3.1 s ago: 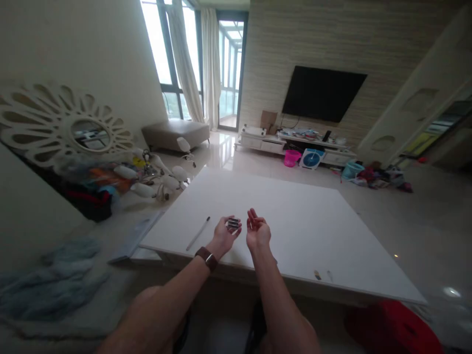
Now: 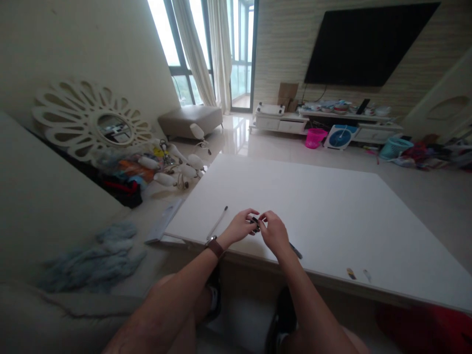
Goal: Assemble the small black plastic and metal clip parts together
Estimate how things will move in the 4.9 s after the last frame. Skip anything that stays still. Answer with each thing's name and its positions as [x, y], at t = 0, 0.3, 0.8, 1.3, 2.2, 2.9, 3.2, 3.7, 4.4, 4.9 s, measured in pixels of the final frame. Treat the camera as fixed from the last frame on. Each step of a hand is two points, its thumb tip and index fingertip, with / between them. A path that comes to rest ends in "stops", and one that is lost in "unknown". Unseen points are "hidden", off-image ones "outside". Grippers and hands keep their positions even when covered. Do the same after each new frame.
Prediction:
black razor cartridge with green strip: [256, 221] [259, 217] [261, 220] [265, 218] [252, 210] [270, 214] [270, 214] [267, 213] [261, 211] [259, 218]
pair of black razor cartridges: [254, 228] [242, 221] hidden hidden [197, 215] stops
black and metal razor handle: [294, 250] [294, 250] [294, 250] [294, 250] [294, 250] [294, 250] [294, 250] [294, 250] [281, 227] [284, 225]
left hand: [260, 226]/[261, 217] [249, 222]/[252, 215] [201, 216]/[200, 209] [203, 214]/[197, 207] [251, 207]/[249, 209] [270, 215]/[269, 216] [269, 215]/[269, 215] [267, 213]/[266, 212] [262, 215]/[260, 212] [260, 218]/[257, 214]
right hand: [261, 222]/[260, 223] [263, 220]/[261, 221] [264, 222]/[264, 223] [268, 220]/[265, 221] [268, 215]/[265, 216] [272, 214]/[269, 217] [272, 213]/[268, 217] [280, 224]/[279, 223] [282, 230]/[280, 229] [283, 226]/[282, 223]

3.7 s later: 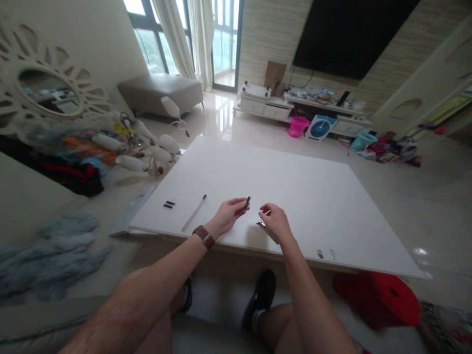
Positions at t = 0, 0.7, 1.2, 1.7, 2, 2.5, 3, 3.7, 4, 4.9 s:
black razor cartridge with green strip: [248, 202] [241, 200] [239, 207] [239, 204] [238, 205] [240, 204] [241, 199] [242, 202] [243, 204] [247, 205]
black and metal razor handle: [265, 229] [255, 215] [259, 219] [255, 203] [253, 211] [248, 213] [250, 206] [252, 203] [252, 209] [254, 207]
left hand: [248, 203]/[247, 201] [242, 204]/[240, 201] [240, 207]/[237, 203] [241, 205]/[239, 203] [239, 204]/[237, 201] [242, 202]/[242, 198] [240, 196]/[240, 197] [244, 202]/[240, 196] [245, 205]/[239, 196] [248, 207]/[243, 200]

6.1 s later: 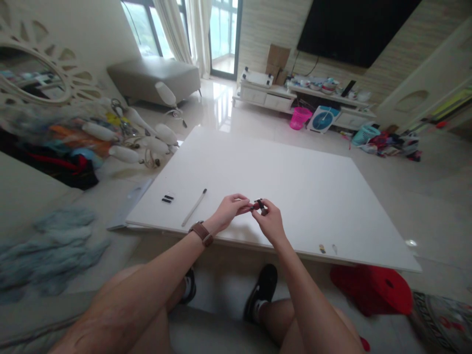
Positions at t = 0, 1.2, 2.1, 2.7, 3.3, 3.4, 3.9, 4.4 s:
black razor cartridge with green strip: [252, 206] [256, 214] [256, 207] [254, 203] [263, 200] [262, 199] [259, 199] [258, 197]
black and metal razor handle: [263, 208] [264, 204] [258, 205] [246, 200] [246, 208] [245, 209] [250, 216] [251, 212]
left hand: [251, 201]/[248, 201] [266, 222]/[259, 221] [249, 217]/[254, 213] [245, 212]/[248, 208] [251, 201]/[250, 204] [251, 203]/[248, 203] [256, 204]/[259, 214] [257, 201]/[257, 213]
right hand: [252, 209]/[253, 209] [257, 205]/[257, 206] [254, 204]/[260, 207] [251, 206]/[252, 202] [266, 200]/[269, 201] [265, 199]/[267, 200] [265, 201]/[266, 201] [263, 199]/[264, 199]

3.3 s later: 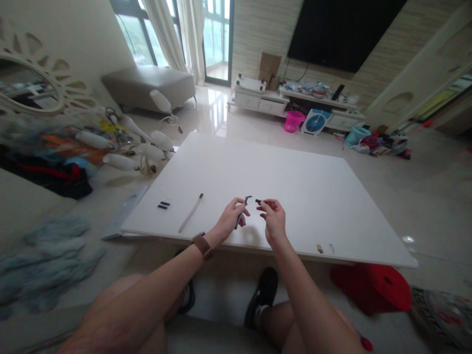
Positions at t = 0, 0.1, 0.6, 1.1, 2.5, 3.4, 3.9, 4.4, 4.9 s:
black razor cartridge with green strip: [259, 202] [258, 200] [255, 201] [254, 199] [256, 200] [253, 204] [252, 204] [252, 204] [251, 211]
black and metal razor handle: [242, 210] [241, 212] [246, 218] [247, 214] [246, 224] [244, 225] [244, 226] [244, 225] [230, 206]
left hand: [247, 203]/[246, 206] [247, 205]/[244, 205] [252, 205]/[255, 215] [252, 203]/[253, 214] [249, 208]/[253, 220] [248, 208]/[252, 220] [248, 207]/[252, 221] [246, 207]/[251, 221] [245, 202]/[237, 208]
right hand: [262, 202]/[265, 202] [261, 201]/[263, 201] [260, 202]/[261, 202] [258, 200]/[259, 200] [262, 203]/[255, 199] [258, 208]/[255, 201] [257, 209]/[256, 203] [258, 206]/[255, 204] [252, 204]/[248, 205]

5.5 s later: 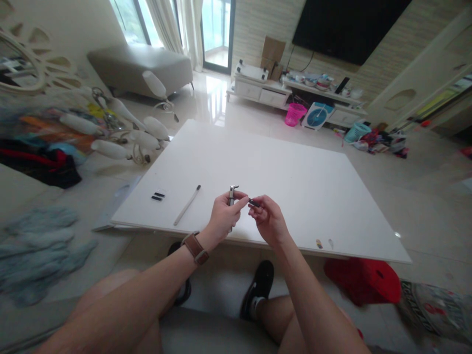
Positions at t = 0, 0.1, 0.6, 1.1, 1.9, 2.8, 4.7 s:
black razor cartridge with green strip: [254, 203] [252, 201] [253, 200] [256, 196] [254, 198] [255, 199] [239, 206]
black and metal razor handle: [232, 200] [229, 199] [229, 200] [229, 198] [245, 220] [248, 215] hidden
left hand: [250, 197]/[245, 199] [248, 196]/[242, 197] [248, 197]/[243, 199] [244, 194]/[244, 196] [249, 202]/[252, 221] [251, 205]/[249, 223] unknown
right hand: [261, 196]/[256, 201] [259, 199]/[256, 199] [259, 198]/[256, 198] [263, 196]/[257, 195] [261, 201]/[255, 197] [262, 200]/[255, 198] [237, 214]/[239, 201]

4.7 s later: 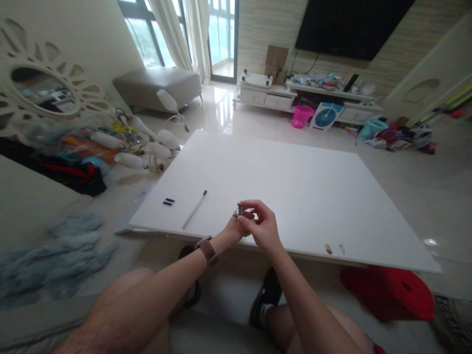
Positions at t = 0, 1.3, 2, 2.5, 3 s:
black razor cartridge with green strip: [240, 209] [248, 205] [254, 195] [269, 194] [260, 189]
black and metal razor handle: hidden [243, 214] [244, 215] [260, 216] [257, 212]
right hand: [238, 217]/[240, 204] [248, 214]/[249, 200] [251, 203]/[249, 199] [264, 198]/[262, 201] [261, 196]/[253, 198]

